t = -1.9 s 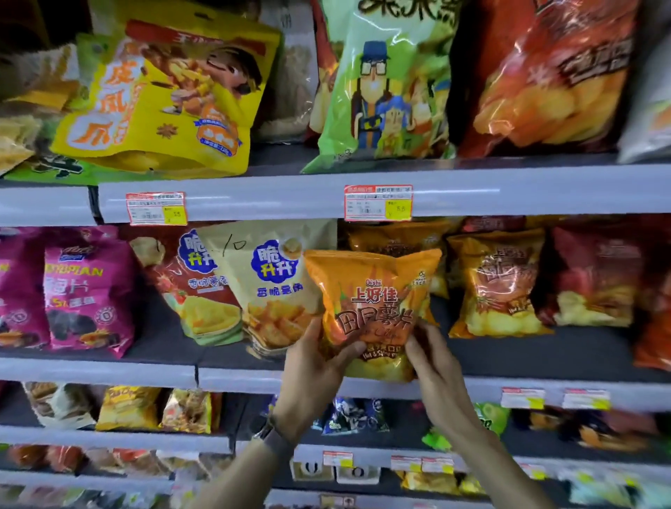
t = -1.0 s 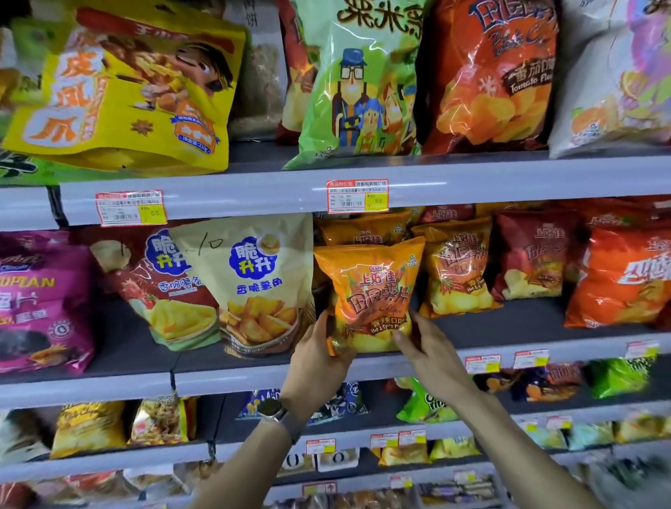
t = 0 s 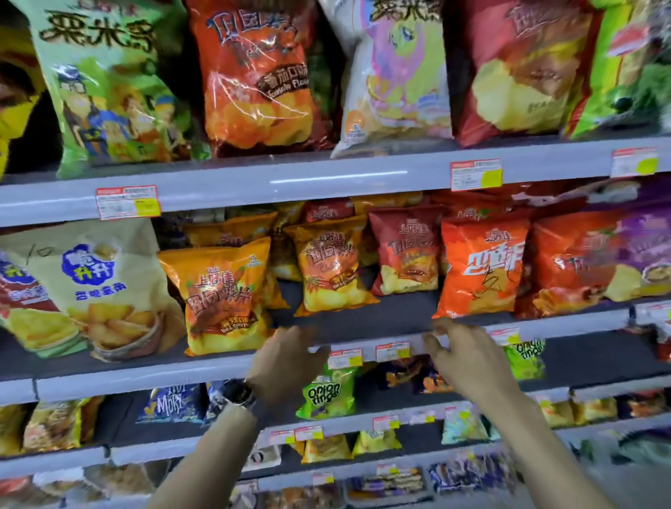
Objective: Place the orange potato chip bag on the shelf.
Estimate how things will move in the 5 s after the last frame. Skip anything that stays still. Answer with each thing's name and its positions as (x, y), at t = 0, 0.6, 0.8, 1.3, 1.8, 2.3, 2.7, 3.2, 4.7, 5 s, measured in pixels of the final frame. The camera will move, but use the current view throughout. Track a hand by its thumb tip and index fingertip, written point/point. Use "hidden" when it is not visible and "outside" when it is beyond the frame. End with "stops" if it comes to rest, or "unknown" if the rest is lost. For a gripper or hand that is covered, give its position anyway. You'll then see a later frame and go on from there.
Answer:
orange-yellow potato chip bag: (331, 265) (331, 263) (332, 261) (332, 260) (340, 281) (314, 300) (327, 300) (379, 256) (408, 246) (409, 244)
dark red potato chip bag: (407, 250) (407, 247) (409, 247) (410, 249) (412, 247) (345, 244) (329, 240) (319, 258) stops
left hand: (325, 344)/(316, 351) (337, 294)/(308, 281) (347, 281)/(312, 268) (340, 272)/(310, 258) (347, 300)/(311, 279) (320, 330)/(284, 300) (331, 325)/(294, 297) (390, 273)/(350, 256) (387, 301)/(385, 282) (396, 319)/(392, 303)
right hand: (427, 336)/(429, 332) (393, 286)/(417, 259) (393, 284)/(430, 255) (388, 266)/(436, 246) (394, 265)/(431, 254) (352, 266)/(356, 263) (363, 274)/(351, 284) (400, 307)/(408, 283) (405, 310)/(414, 278) (425, 320)/(421, 304)

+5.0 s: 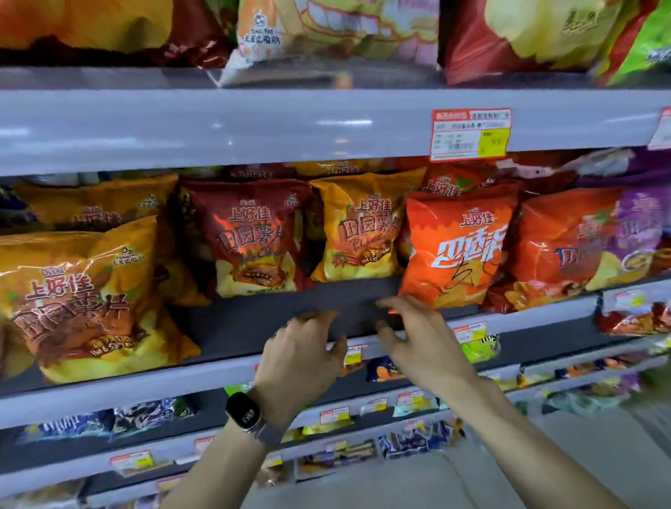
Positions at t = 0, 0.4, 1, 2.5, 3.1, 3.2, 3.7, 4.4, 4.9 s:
bright orange chip bag marked 5: (459, 249) (459, 249) (464, 250) (444, 314) (575, 293) (584, 287) (561, 244) (554, 244) (550, 247)
red tomato potato chip bag: (558, 246) (558, 246) (560, 247) (473, 241) (461, 251) stops
left hand: (343, 328)/(340, 303) (415, 347)/(400, 326) (493, 280)/(440, 250) (469, 361)/(403, 323) (609, 335)/(543, 296) (615, 326)/(554, 286) (583, 276)/(545, 252) (562, 272)/(524, 252) (541, 306)/(519, 279)
right hand: (381, 324)/(377, 302) (516, 330)/(507, 324) (591, 294)/(579, 256) (496, 310)/(498, 283) (583, 368)/(571, 327) (586, 351)/(579, 316) (578, 288)/(568, 257) (573, 285)/(563, 259) (566, 286)/(570, 254)

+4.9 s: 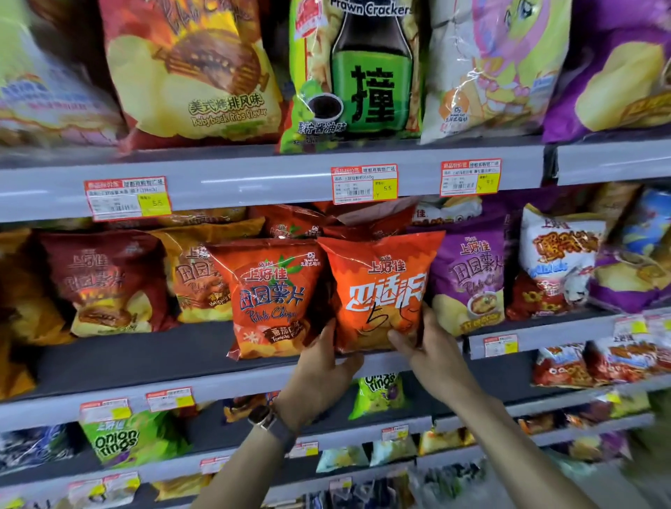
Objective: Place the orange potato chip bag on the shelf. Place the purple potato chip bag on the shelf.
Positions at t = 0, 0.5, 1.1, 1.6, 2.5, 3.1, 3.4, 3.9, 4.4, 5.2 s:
small purple potato chip bag: (469, 273) (469, 273) (469, 273) (469, 273) (466, 273) (468, 271) (490, 271) (500, 301) (456, 368) (539, 332)
white crab snack bag: (556, 261) (556, 261) (556, 261) (556, 261) (560, 261) (551, 262) (575, 255) (548, 251) (481, 266) (477, 262)
left hand: (358, 351)/(349, 323) (354, 359)/(348, 322) (365, 344)/(354, 323) (368, 353)/(332, 315) (503, 301)/(451, 276) (512, 275)/(443, 261) (531, 282)/(465, 258) (547, 325)/(469, 294) (507, 399)/(430, 363) (578, 366)/(501, 312)
right hand: (389, 331)/(409, 298) (392, 328)/(406, 299) (397, 330)/(407, 313) (416, 323)/(421, 296) (595, 291)/(600, 271) (572, 255)/(579, 232) (585, 248)/(591, 238) (558, 251)/(571, 247) (494, 262)/(503, 254) (534, 286)/(543, 293)

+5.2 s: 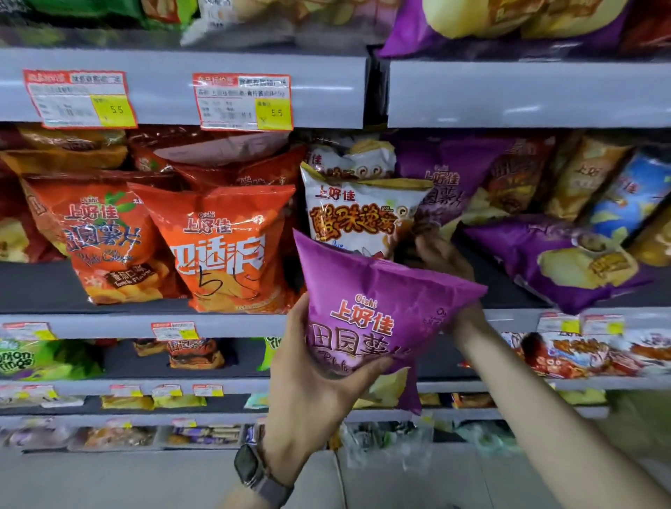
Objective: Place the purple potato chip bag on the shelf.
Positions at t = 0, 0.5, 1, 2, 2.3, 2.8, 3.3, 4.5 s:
small purple potato chip bag: (375, 320) (506, 233) (467, 230) (459, 240) stops
white crab snack bag: (360, 226) (343, 243) stops
large purple potato chip bag: (561, 260) (561, 260) (561, 260) (561, 260) (542, 261) (532, 261) (542, 256) outside
left hand: (394, 368)/(330, 291) (541, 259)/(455, 207) (497, 257)/(436, 210) (505, 293)/(485, 271) (592, 281)/(549, 268) (586, 267)/(559, 285) (625, 281)/(558, 242) outside
right hand: (426, 263)/(427, 272) (539, 276)/(537, 251) (489, 270)/(491, 242) (550, 260)/(539, 240) (625, 249)/(611, 241) (631, 260)/(631, 274) (630, 291)/(620, 266) outside

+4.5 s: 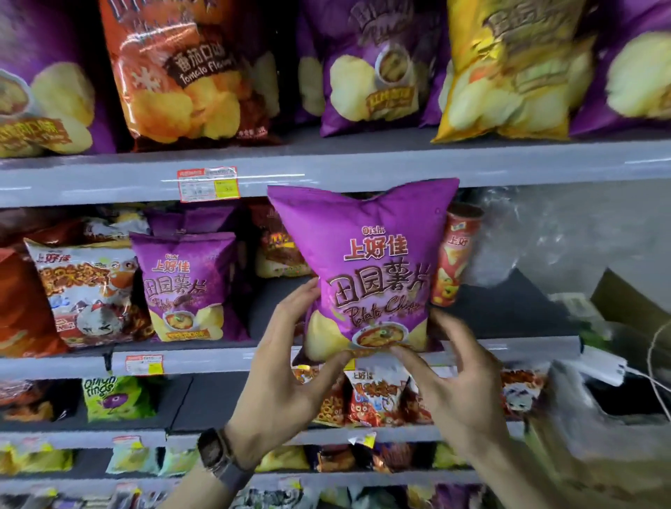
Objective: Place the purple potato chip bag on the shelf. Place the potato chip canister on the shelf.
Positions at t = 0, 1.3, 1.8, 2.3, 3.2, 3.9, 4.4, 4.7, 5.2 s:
large purple potato chip bag: (369, 271) (369, 42) (368, 73) stops
blue potato chip canister: (352, 249) (352, 249) (352, 249) (352, 249) (347, 252) (311, 259) stops
red potato chip canister: (453, 254) (453, 254) (453, 254) (453, 254) (462, 253) (380, 261) (370, 250) stops
left hand: (344, 351)/(318, 287) (347, 111)/(313, 33) (381, 229)/(377, 200) (359, 304)/(351, 285) (365, 271)/(339, 265) (326, 281)/(304, 272) (323, 281)/(299, 266) (323, 280)/(299, 266) (327, 285)/(300, 273)
right hand: (397, 354)/(416, 311) (415, 114)/(431, 68) (446, 214)/(442, 195) (424, 292)/(428, 286) (445, 276)/(468, 261) (365, 290)/(389, 264) (359, 276)/(381, 254) (366, 290)/(387, 265) (401, 284)/(430, 272)

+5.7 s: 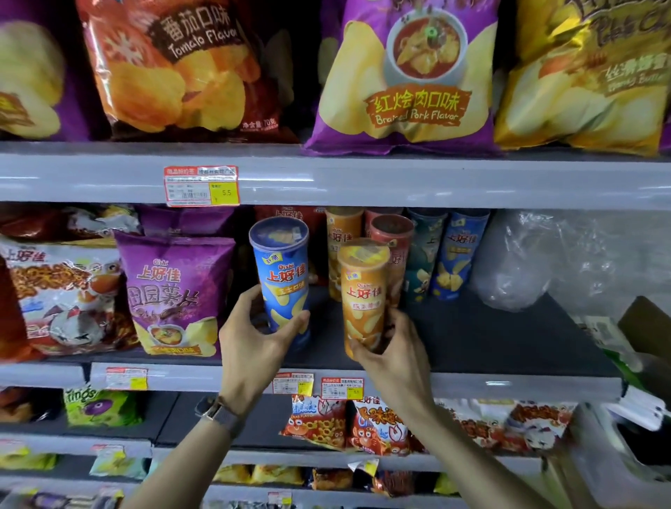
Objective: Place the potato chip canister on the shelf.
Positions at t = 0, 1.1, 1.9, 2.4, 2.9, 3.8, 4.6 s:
blue potato chip canister: (283, 281) (476, 297) (469, 275) stops
red potato chip canister: (392, 257) (392, 257) (392, 257) (392, 257) (392, 257) (389, 268) (385, 270)
yellow potato chip canister: (364, 299) (347, 289) (343, 271) stops
left hand: (305, 314)/(276, 289) (359, 339)/(312, 298) (350, 307)/(324, 282) (363, 298)/(326, 275) (375, 304)/(359, 299) (392, 308)/(374, 312) (379, 325)/(376, 317)
right hand: (350, 343)/(381, 311) (454, 321)/(473, 302) (450, 317)/(472, 295) (448, 311)/(470, 295) (445, 311)/(472, 295) (447, 317)/(478, 301) (463, 317)/(489, 300)

